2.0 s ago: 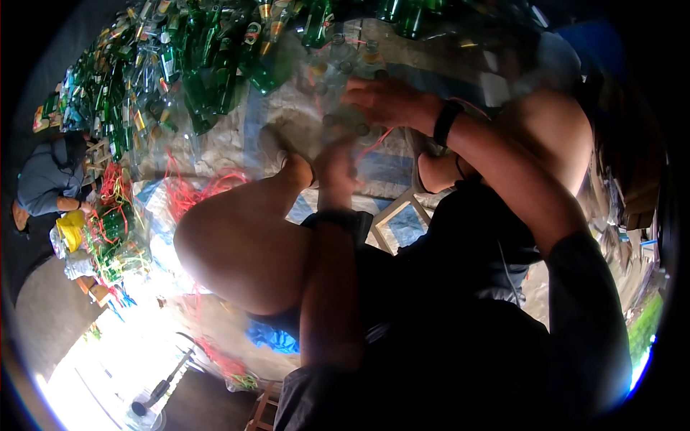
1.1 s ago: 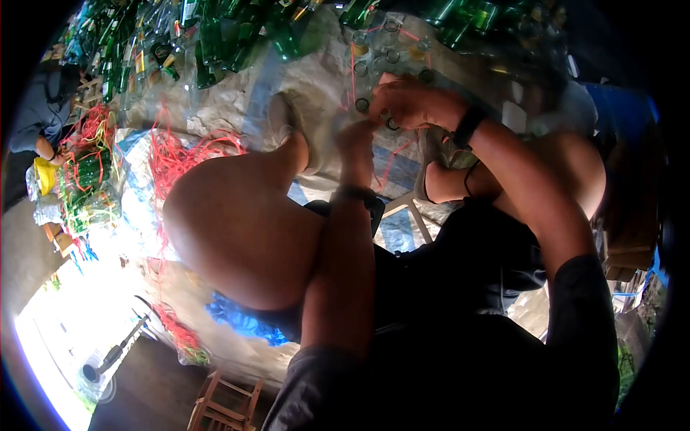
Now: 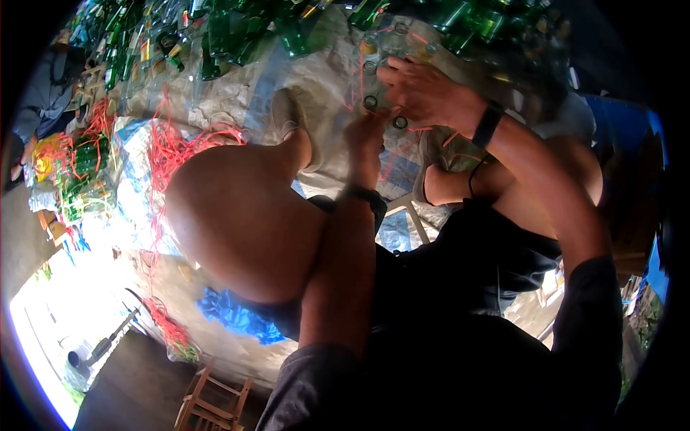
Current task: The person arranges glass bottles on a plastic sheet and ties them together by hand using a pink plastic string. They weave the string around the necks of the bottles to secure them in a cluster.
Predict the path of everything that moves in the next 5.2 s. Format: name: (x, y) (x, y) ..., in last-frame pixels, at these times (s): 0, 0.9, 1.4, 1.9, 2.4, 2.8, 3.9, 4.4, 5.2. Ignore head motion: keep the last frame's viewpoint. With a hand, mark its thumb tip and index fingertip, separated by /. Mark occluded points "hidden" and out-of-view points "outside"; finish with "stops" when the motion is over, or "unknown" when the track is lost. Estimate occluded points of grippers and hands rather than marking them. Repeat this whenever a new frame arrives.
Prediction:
left hand: (387, 107)/(387, 116) (387, 106)/(389, 123) (386, 111)/(387, 124) (381, 116)/(379, 111) (370, 112)/(361, 101) (371, 109)/(367, 96) (368, 107)/(367, 92) (371, 109)/(366, 95) (377, 101)/(373, 96)
right hand: (400, 106)/(405, 98) (421, 76)/(420, 75) (407, 67)/(409, 69) (416, 78)/(417, 87) (396, 118)/(405, 91) (394, 107)/(404, 88) (407, 120)/(412, 91) (399, 109)/(405, 93) (389, 105)/(402, 91)

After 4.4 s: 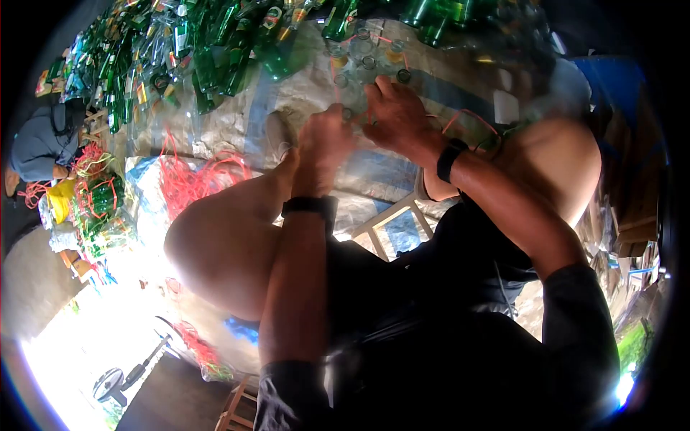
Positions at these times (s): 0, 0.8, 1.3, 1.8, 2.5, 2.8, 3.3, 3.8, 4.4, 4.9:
pink plastic string: (360, 129) (357, 121) (354, 112) (350, 111) (347, 119) (341, 106) (340, 101) (340, 102) (344, 102) (351, 104)
left hand: (348, 120)/(343, 107) (350, 112)/(346, 107) (341, 92)/(343, 89) (336, 103)/(336, 102) (333, 111)/(331, 109) (336, 114)/(333, 109) (340, 110)/(334, 107) (343, 103)/(337, 107) (344, 104)/(343, 106) (341, 99)/(344, 105)
right hand: (374, 114)/(376, 98) (364, 113)/(373, 96) (368, 109)/(371, 98) (368, 109)/(370, 97) (361, 106)/(368, 97) (353, 107)/(350, 102) (360, 102)/(341, 106) (352, 106)/(346, 105) (356, 102)/(357, 98) (352, 103)/(368, 97)

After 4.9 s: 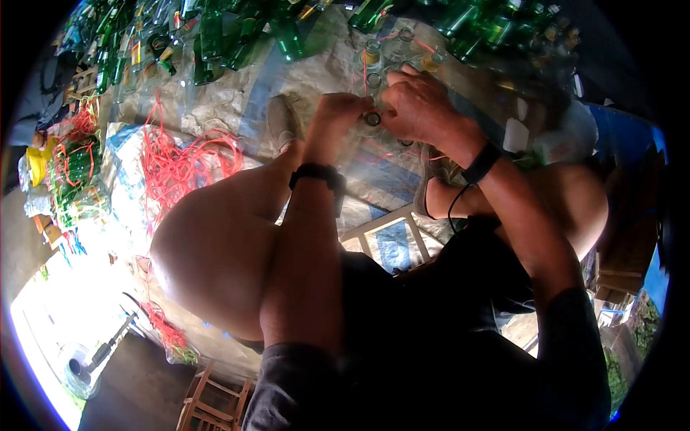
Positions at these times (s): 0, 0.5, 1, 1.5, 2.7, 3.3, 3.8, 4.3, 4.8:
pink plastic string: (379, 110) (392, 114) (394, 111) (391, 114) (395, 115) (392, 113) (390, 112) (392, 114) (426, 129)
left hand: (367, 101)/(369, 107) (366, 100)/(367, 108) (368, 101)/(368, 108) (365, 102)/(366, 103) (370, 92)/(370, 69) (375, 92)/(375, 71) (378, 90)/(377, 73) (370, 99)/(369, 85) (414, 130)/(406, 133)
right hand: (384, 110)/(403, 108) (411, 108)/(428, 111) (424, 96)/(428, 98) (420, 97)/(420, 93) (434, 132)/(438, 123) (436, 132)/(434, 125) (433, 132)/(433, 126) (441, 123)/(438, 116) (461, 100)/(442, 82)

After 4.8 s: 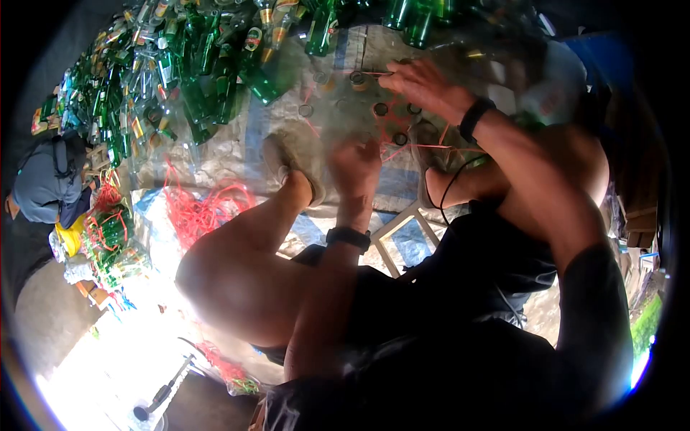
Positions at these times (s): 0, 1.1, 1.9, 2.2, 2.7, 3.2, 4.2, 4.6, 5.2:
pink plastic string: (385, 131) (381, 157) (380, 154) (376, 147) (364, 123) (363, 126) (358, 141) (364, 161) (375, 155)
left hand: (373, 137)/(368, 141) (366, 140)/(362, 131) (365, 142)/(358, 142) (360, 134)/(359, 133) (361, 117)/(357, 110) (361, 120)/(356, 114) (353, 126)/(343, 122) (343, 134)/(341, 144) (346, 149)/(345, 147)
right hand: (411, 91)/(387, 81) (388, 127)/(384, 115) (389, 123)/(383, 114) (381, 127)/(378, 110) (386, 125)/(378, 109) (389, 124)/(378, 104) (383, 128)/(383, 116) (386, 123)/(381, 108) (380, 124)/(376, 112)

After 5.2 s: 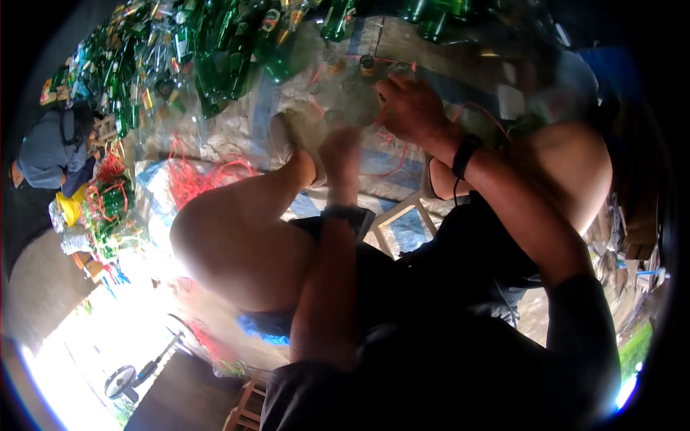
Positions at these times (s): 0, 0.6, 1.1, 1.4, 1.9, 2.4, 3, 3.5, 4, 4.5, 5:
pink plastic string: (382, 138) (367, 135) (357, 128) (356, 126) (353, 123) (360, 113) (358, 106) (354, 97) (352, 95) (349, 98) (349, 102)
left hand: (354, 129)/(352, 128) (356, 129)/(357, 124) (358, 122)/(357, 125) (356, 121)/(351, 122) (350, 119)/(348, 122) (359, 111)/(354, 118) (356, 112)/(355, 118) (352, 116)/(357, 125) stops
right hand: (388, 106)/(386, 94) (376, 106)/(364, 103) (374, 117)/(353, 124) (373, 118)/(357, 121) (365, 115)/(351, 118) (363, 94)/(357, 94) (361, 80)/(364, 76) (352, 68)/(351, 67) (348, 65)/(345, 65) (341, 69)/(340, 68) (337, 69)/(334, 70)

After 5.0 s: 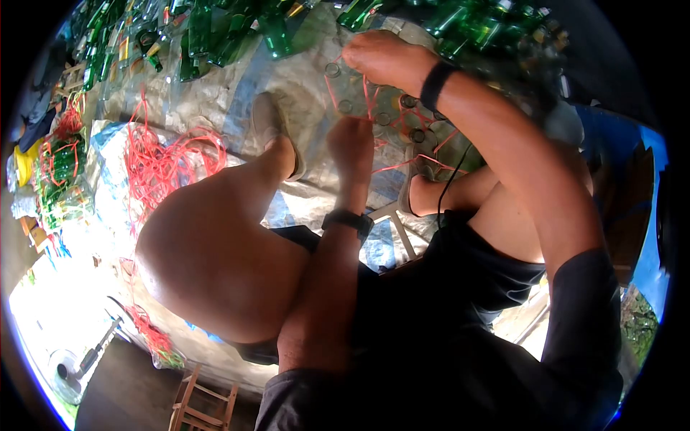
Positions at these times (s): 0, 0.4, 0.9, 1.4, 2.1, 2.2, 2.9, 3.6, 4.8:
pink plastic string: (368, 99) (368, 102) (367, 113) (364, 127) (364, 124) (363, 124) (351, 124) (349, 128) (355, 143)
left hand: (364, 117)/(364, 123) (362, 124)/(364, 129) (360, 122)/(356, 127) (352, 119)/(350, 120) (348, 117)/(347, 116) (351, 114)/(350, 114) (342, 90)/(339, 89) (330, 99)/(326, 98) (323, 108)/(325, 108)
right hand: (367, 61)/(365, 60) (368, 60)/(365, 60) (380, 99)/(385, 86) (386, 107)/(385, 87) (384, 109)/(383, 88) (383, 106)/(382, 85) (380, 105)/(379, 85) (393, 108)/(397, 90) (438, 111)/(438, 95)

